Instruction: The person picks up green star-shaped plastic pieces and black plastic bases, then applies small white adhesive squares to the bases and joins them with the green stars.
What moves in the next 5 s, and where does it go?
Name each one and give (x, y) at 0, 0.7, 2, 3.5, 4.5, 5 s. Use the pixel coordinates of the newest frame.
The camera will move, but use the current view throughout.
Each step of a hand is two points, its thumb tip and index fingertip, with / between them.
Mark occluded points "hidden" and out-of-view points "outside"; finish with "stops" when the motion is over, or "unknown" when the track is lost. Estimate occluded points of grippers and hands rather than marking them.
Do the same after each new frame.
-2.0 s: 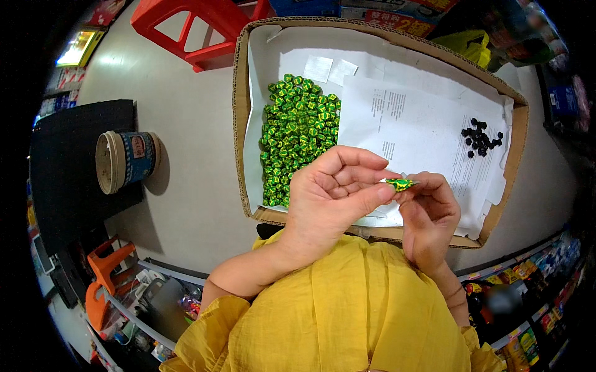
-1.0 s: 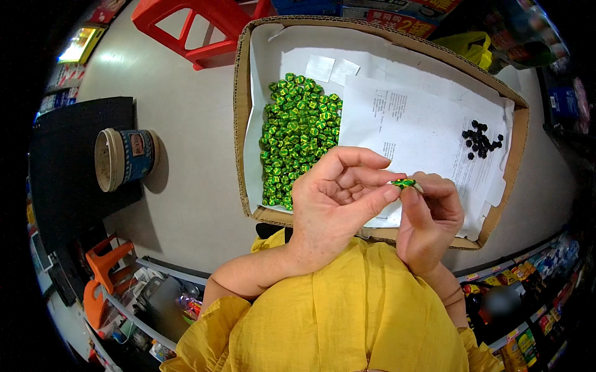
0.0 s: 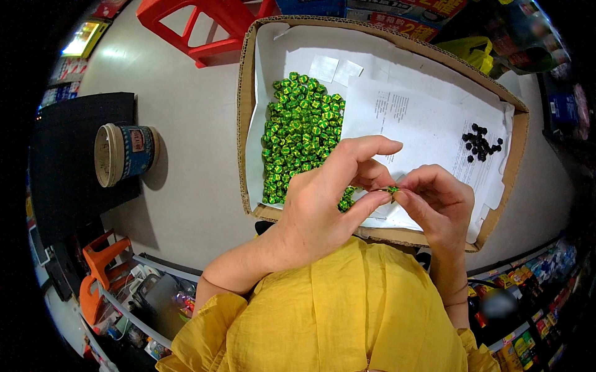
green foil-wrapped piece: (391, 191) (388, 195) (398, 223) (391, 213) (372, 186) (398, 196)
left hand: (381, 197)/(383, 143) (376, 198)/(371, 147) (384, 219)/(388, 210) (376, 218)/(377, 206) (365, 195)/(363, 185) (386, 208)/(391, 180)
right hand: (396, 194)/(402, 186) (390, 202)/(397, 190) (390, 224)/(402, 215) (389, 220)/(400, 213) (380, 195)/(386, 188) (410, 187)/(400, 192)

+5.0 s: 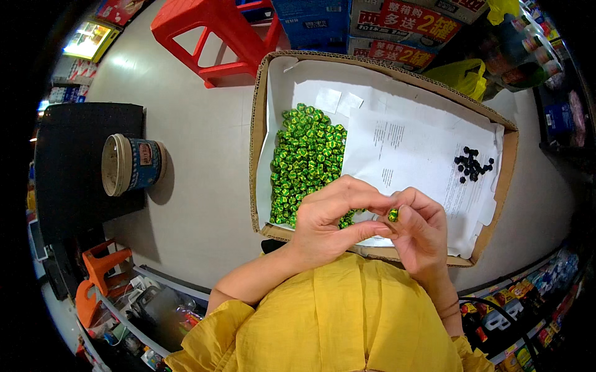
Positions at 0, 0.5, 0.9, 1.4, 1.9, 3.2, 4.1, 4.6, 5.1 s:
green foil-wrapped piece: (393, 215) (379, 229) (380, 240) (374, 227) (376, 236) (375, 245) hidden hidden hidden
green foil wrapper with silver back: hidden hidden hidden hidden hidden hidden hidden (385, 212) (403, 212)
silver foil square: hidden hidden hidden hidden hidden hidden (381, 218) (404, 204) (423, 196)
left hand: (383, 226)/(387, 201) (375, 235)/(376, 222) (376, 246)/(380, 230) (367, 231)/(365, 218) (369, 252)/(375, 225) (363, 249)/(366, 240) (312, 173)/(323, 162) (377, 215)/(383, 208) (394, 213)/(399, 206)
right hand: (404, 207)/(395, 212) (382, 233)/(385, 224) (381, 238)/(386, 235) (386, 223)/(373, 226) (380, 236)/(382, 237) (375, 251)/(383, 238) (386, 221)/(394, 212) (413, 203)/(420, 199) (435, 194)/(442, 190)

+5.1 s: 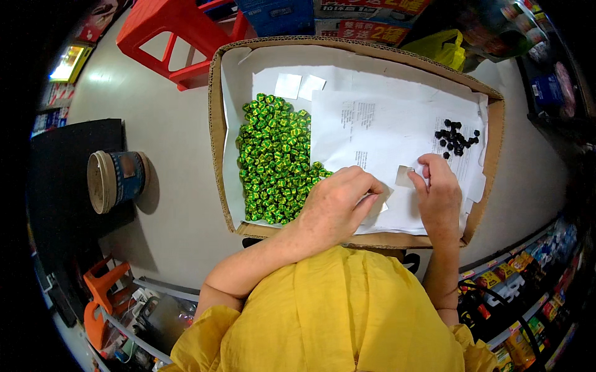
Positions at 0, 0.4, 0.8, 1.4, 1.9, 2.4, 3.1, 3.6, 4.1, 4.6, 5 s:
green foil wrapper with silver back: (382, 196) (394, 198) (392, 186) (387, 196) (382, 199) (380, 202) (379, 206) (374, 206) (378, 197) (373, 193) (375, 200)
small black plastic base: (446, 155) (446, 155) (446, 155) (446, 155) (446, 155) (446, 155) (446, 155) (448, 155) (379, 203) (373, 198) (372, 200)
silver foil square: (405, 177) hidden hidden hidden hidden hidden (382, 189) stops
left hand: (373, 199)/(377, 191) (391, 194)/(389, 175) (385, 192)/(384, 177) (374, 201)/(381, 187) (372, 203)/(380, 189) (369, 207)/(378, 191) (368, 207)/(367, 202) (364, 198)/(364, 194) (368, 191)/(365, 182) (366, 193)/(362, 183) (365, 198)/(357, 176)
right hand: (418, 174)/(425, 169) (404, 193)/(409, 185) (400, 193)/(402, 186) (396, 200)/(399, 189) (393, 200)/(398, 192) (392, 203)/(395, 196) (390, 199)/(395, 195) (446, 160)/(452, 159) (385, 210)/(396, 202) (379, 206)/(388, 197) (384, 218)/(383, 208)

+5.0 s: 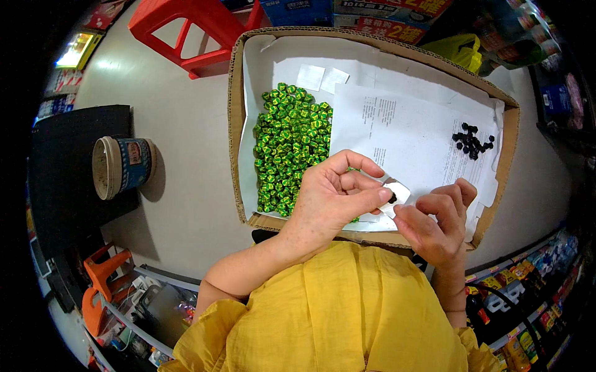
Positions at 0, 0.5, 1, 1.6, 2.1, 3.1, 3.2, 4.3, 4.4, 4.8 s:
green foil wrapper with silver back: (394, 198) (400, 201) (395, 211) (396, 212) (395, 219) (389, 182) (382, 179) (384, 198) (384, 202) (386, 202)
left hand: (385, 195)/(378, 173) (390, 207)/(387, 185) (387, 222)/(385, 187) (382, 221)/(386, 193) (384, 227)/(393, 205) (384, 194)/(377, 157) (380, 191)/(373, 152) (376, 207)/(377, 172) (373, 209)/(378, 170) (377, 214)/(375, 176)
right hand: (400, 216)/(402, 206) (397, 210)/(414, 197) (397, 218)/(401, 204) (396, 219)/(402, 211) (397, 237)/(398, 234) (393, 202)/(403, 190) (391, 203)/(396, 187) (394, 202)/(397, 193) stops

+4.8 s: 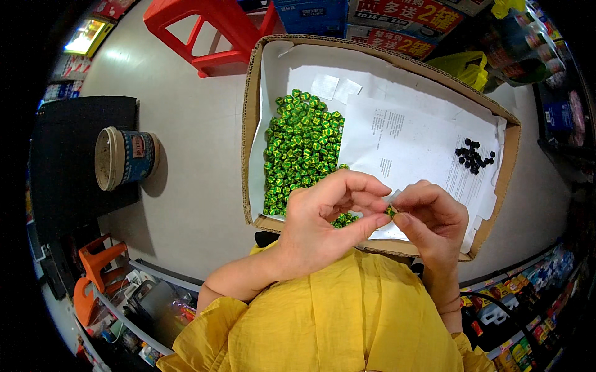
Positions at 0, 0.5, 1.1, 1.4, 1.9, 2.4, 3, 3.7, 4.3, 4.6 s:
green foil wrapper with silver back: (391, 211) (393, 232) (403, 224) (397, 212) (397, 224) (390, 220) (386, 211) (390, 208) (385, 222) (384, 215)
left hand: (382, 222)/(381, 186) (385, 233)/(394, 217) (389, 223)/(395, 221) (388, 219)/(388, 209) (382, 225)/(385, 216) (378, 217)/(376, 211) (370, 215)/(374, 208) (380, 214)/(386, 201) (375, 219)/(366, 181) (375, 219)/(365, 181)
right hand: (397, 215)/(400, 202) (396, 231)/(400, 226) (398, 231)/(405, 215) (405, 216)/(406, 208) (396, 231)/(404, 221) (397, 225)/(399, 214) (385, 216)/(385, 208) (400, 211)/(400, 213) (385, 228)/(387, 211) (383, 225)/(392, 210)

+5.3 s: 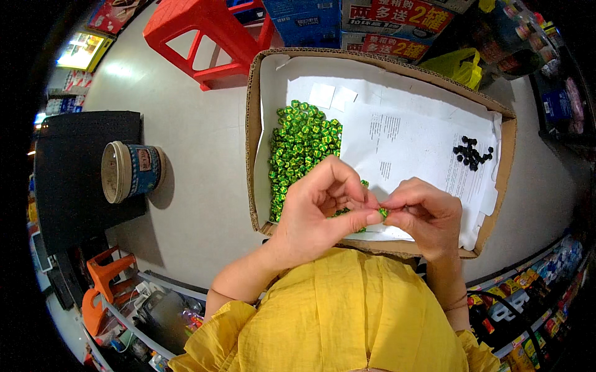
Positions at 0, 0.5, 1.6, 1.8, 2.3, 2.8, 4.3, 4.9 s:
silver foil wrapper square: hidden hidden hidden (398, 213) (398, 213) hidden (403, 191) (402, 195)
small black plastic base: hidden hidden hidden hidden (464, 162) (439, 182) (403, 197) (400, 199)
left hand: (379, 223)/(354, 195) (377, 211)/(355, 188) (380, 212)/(379, 193) (373, 207)/(377, 188) (304, 172)/(313, 164) (390, 209)/(394, 197) (394, 198)/(396, 185) (398, 200)/(394, 184)
right hand: (384, 223)/(386, 209) (383, 220)/(389, 210) (388, 219)/(399, 202) (406, 215)/(416, 181) (470, 171)/(473, 166) (440, 188)/(445, 179) (404, 208)/(415, 199) (401, 209)/(412, 200)

